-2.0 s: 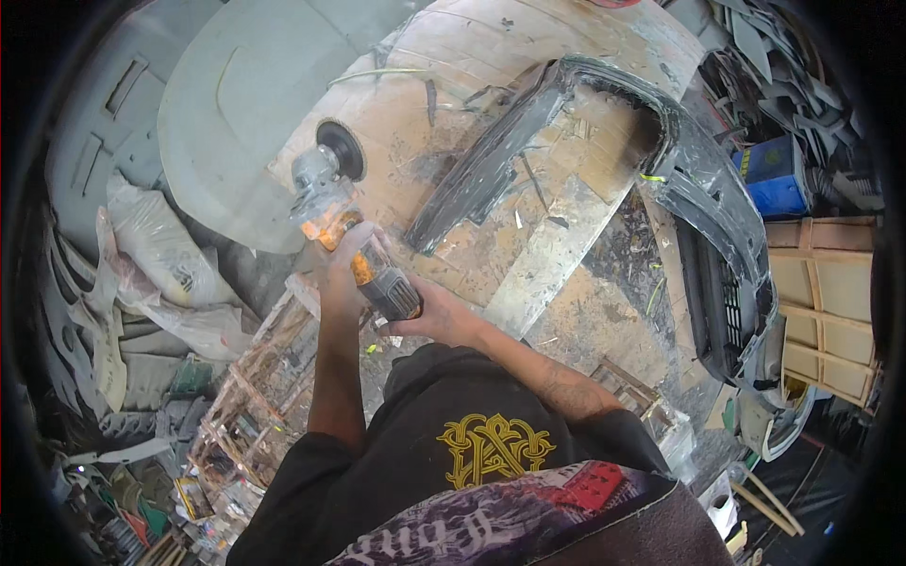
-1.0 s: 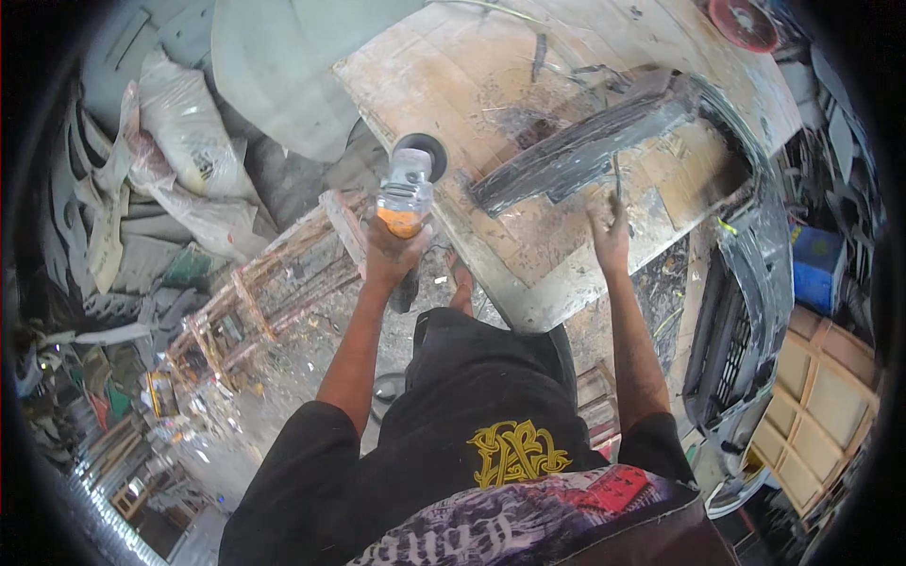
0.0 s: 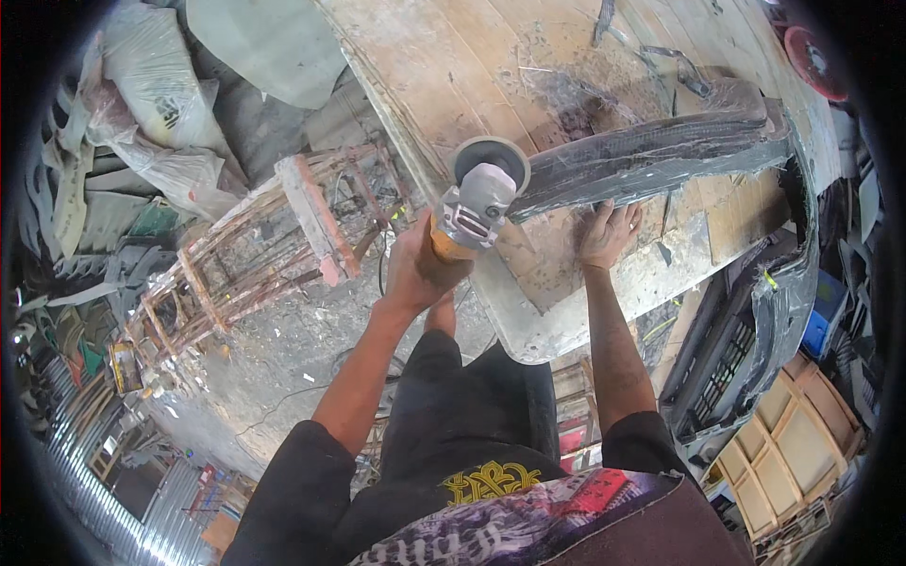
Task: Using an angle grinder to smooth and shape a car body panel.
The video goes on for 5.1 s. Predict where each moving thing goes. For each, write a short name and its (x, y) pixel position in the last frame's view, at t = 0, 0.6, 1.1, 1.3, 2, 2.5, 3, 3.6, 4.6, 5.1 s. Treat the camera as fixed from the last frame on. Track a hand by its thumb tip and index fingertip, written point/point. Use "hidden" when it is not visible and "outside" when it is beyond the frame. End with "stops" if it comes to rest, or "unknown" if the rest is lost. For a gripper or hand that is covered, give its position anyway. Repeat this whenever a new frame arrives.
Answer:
orange and gray angle grinder: (464, 226) (477, 224) (480, 220) (481, 219) (487, 217) (492, 210) (496, 204) (504, 199) (519, 191) (527, 187)
left hand: (472, 257)/(452, 219) (484, 254)/(469, 215) (485, 250)/(470, 210) (488, 248)/(473, 210) (497, 244)/(477, 208) (503, 237)/(483, 201) (498, 232)/(494, 183) (512, 232)/(497, 186) (520, 223)/(512, 184) (528, 222)/(520, 183)
right hand: (604, 199)/(622, 187) (601, 198)/(611, 192) (599, 196)/(609, 190) (598, 196)/(609, 190) (595, 196)/(609, 186) (593, 195)/(607, 185) (590, 194)/(607, 184) stops

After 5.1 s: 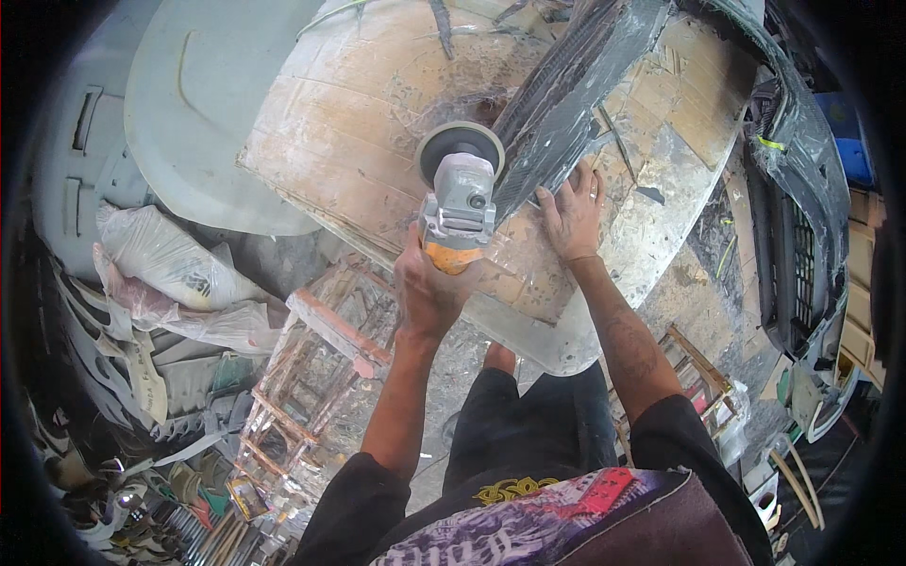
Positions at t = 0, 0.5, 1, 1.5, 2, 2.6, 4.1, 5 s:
orange and gray angle grinder: (457, 229) (460, 222) (464, 215) (466, 209) (465, 205) (446, 233) (458, 203) (467, 186)
left hand: (476, 257)/(449, 230) (480, 247)/(452, 219) (485, 243)/(453, 214) (492, 239)/(459, 205) (487, 240)/(456, 205) (470, 261)/(431, 223) (479, 240)/(448, 189) (488, 228)/(447, 160)

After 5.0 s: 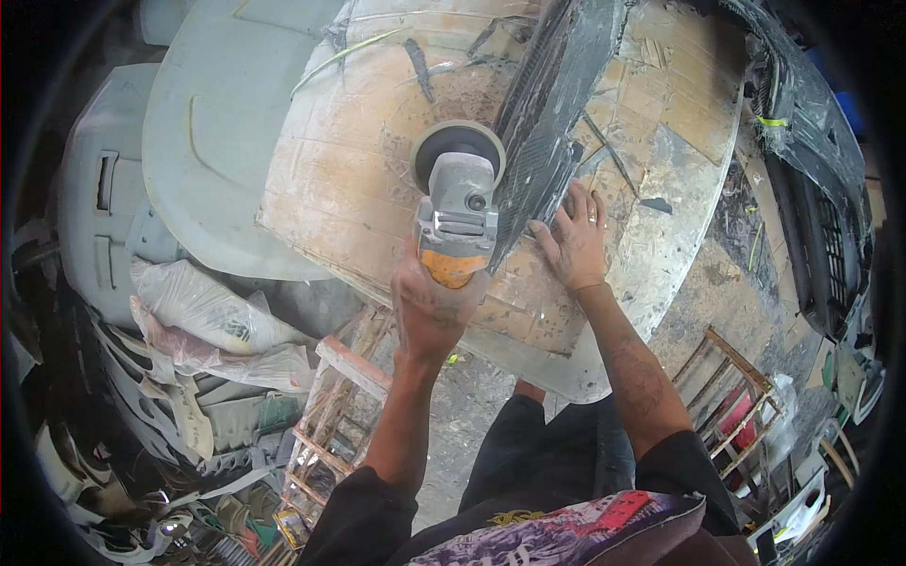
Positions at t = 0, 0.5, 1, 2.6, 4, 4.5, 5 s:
orange and gray angle grinder: (456, 235) (459, 225) (464, 212) (479, 176) (493, 132) (496, 116) (502, 105)
left hand: (481, 274)/(434, 212) (484, 263)/(447, 213) (488, 251)/(451, 205) (497, 212)/(470, 178) (522, 178)/(481, 147) (523, 164)/(487, 124) (532, 154)/(492, 112)
right hand: (530, 224)/(551, 198) (529, 226)/(549, 199) (530, 227)/(552, 208) (530, 230)/(551, 207) (529, 233)/(547, 207) (524, 235)/(545, 221) (525, 238)/(545, 211)

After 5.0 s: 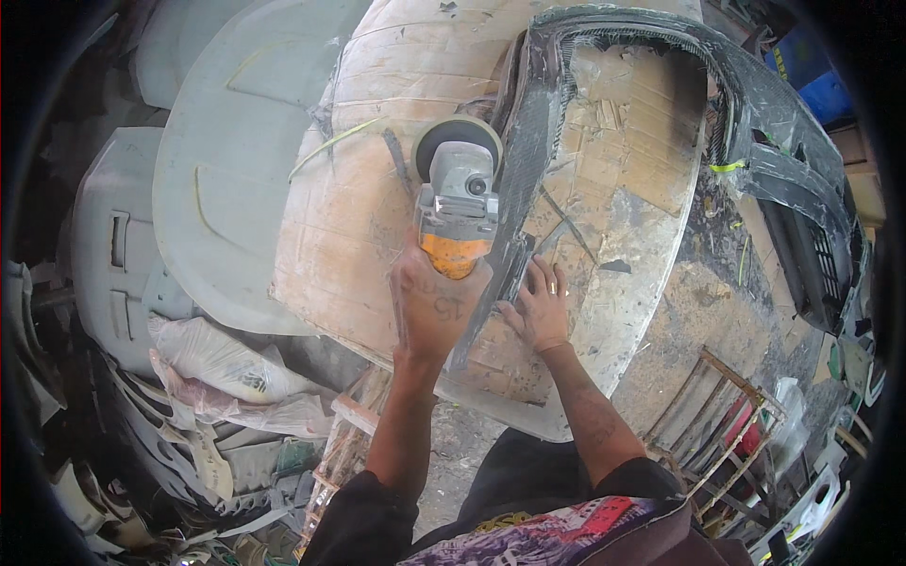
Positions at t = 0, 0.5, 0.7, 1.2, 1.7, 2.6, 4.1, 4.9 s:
orange and gray angle grinder: (457, 222) (465, 218) (418, 231) (340, 431) (363, 464) (416, 318) (421, 318) (416, 366)
long thin gray panel edge strip: hidden hidden hidden hidden (499, 241) (484, 252) (482, 264) (498, 282)
left hand: (483, 263)/(450, 227) (485, 260)/(447, 213) (452, 260)/(416, 226) (370, 445)/(349, 432) (381, 475)/(374, 464) (436, 352)/(405, 326) (434, 347)/(406, 331) (430, 393)/(405, 379)
right hand: (502, 306)/(518, 280) (501, 307)/(518, 283) (501, 306)/(517, 277) (533, 224)/(542, 225) (515, 215)/(521, 219) (481, 230)/(502, 230) (489, 252)/(502, 254) (525, 267)/(528, 250)

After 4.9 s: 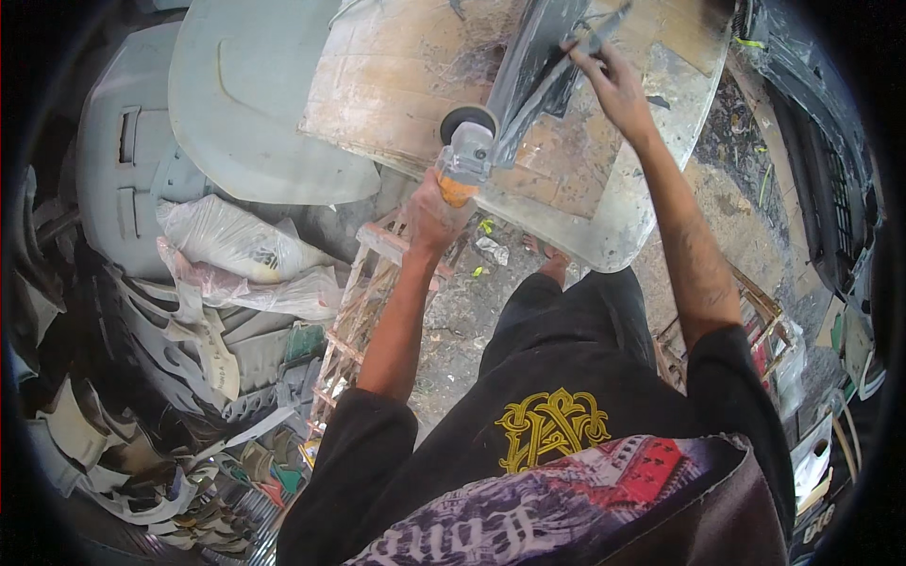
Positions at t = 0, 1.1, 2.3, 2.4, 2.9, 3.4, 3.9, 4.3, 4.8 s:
orange and gray angle grinder: (462, 167) (461, 174) (463, 169) (464, 170) (461, 176) (464, 186) (382, 208) (425, 157) outside
left hand: (474, 196)/(448, 181) (459, 203)/(443, 177) (463, 200)/(447, 174) (463, 200)/(446, 174) (460, 206)/(444, 182) (463, 216)/(444, 192) (406, 234)/(396, 229) (467, 173)/(433, 170) outside
right hand: (583, 58)/(582, 54) (580, 36)/(567, 31) (574, 37)/(564, 25) (575, 39)/(565, 26) (575, 39)/(564, 29) (578, 35)/(566, 26) (773, 171)/(770, 158) (709, 95)/(713, 87) (627, 26)/(626, 17)

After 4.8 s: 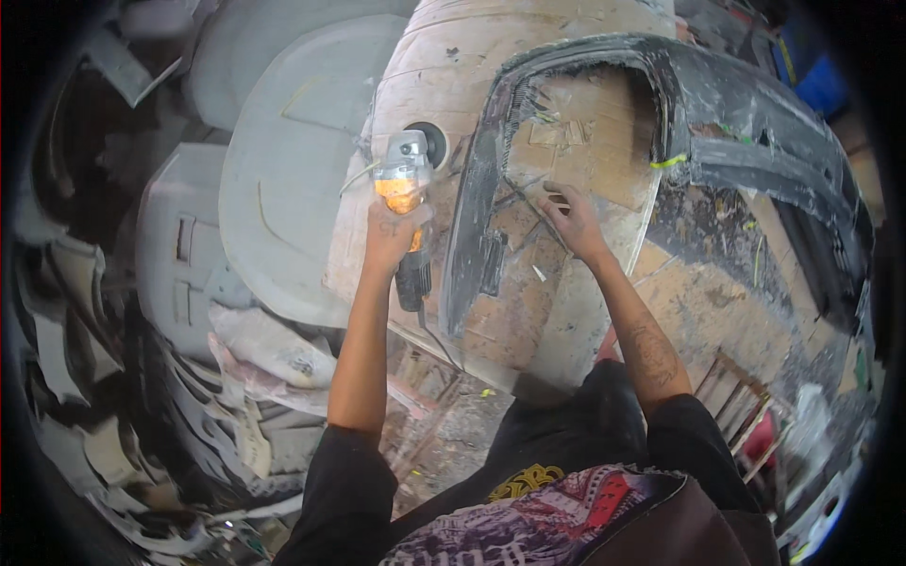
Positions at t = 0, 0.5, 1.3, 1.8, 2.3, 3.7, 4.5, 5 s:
orange and gray angle grinder: (405, 201) (413, 174) (416, 436) (407, 448) (402, 345) (427, 146) stops
left hand: (430, 210)/(419, 197) (437, 183)/(432, 167) (421, 426)/(414, 417) (427, 438)/(417, 427) (429, 341)/(419, 331) (453, 138)/(443, 153) stops
right hand: (540, 202)/(547, 186) (623, 237)/(638, 221) (692, 326)/(692, 321) (688, 248)/(687, 242) (743, 306)/(740, 306) (545, 90)/(513, 78) stops

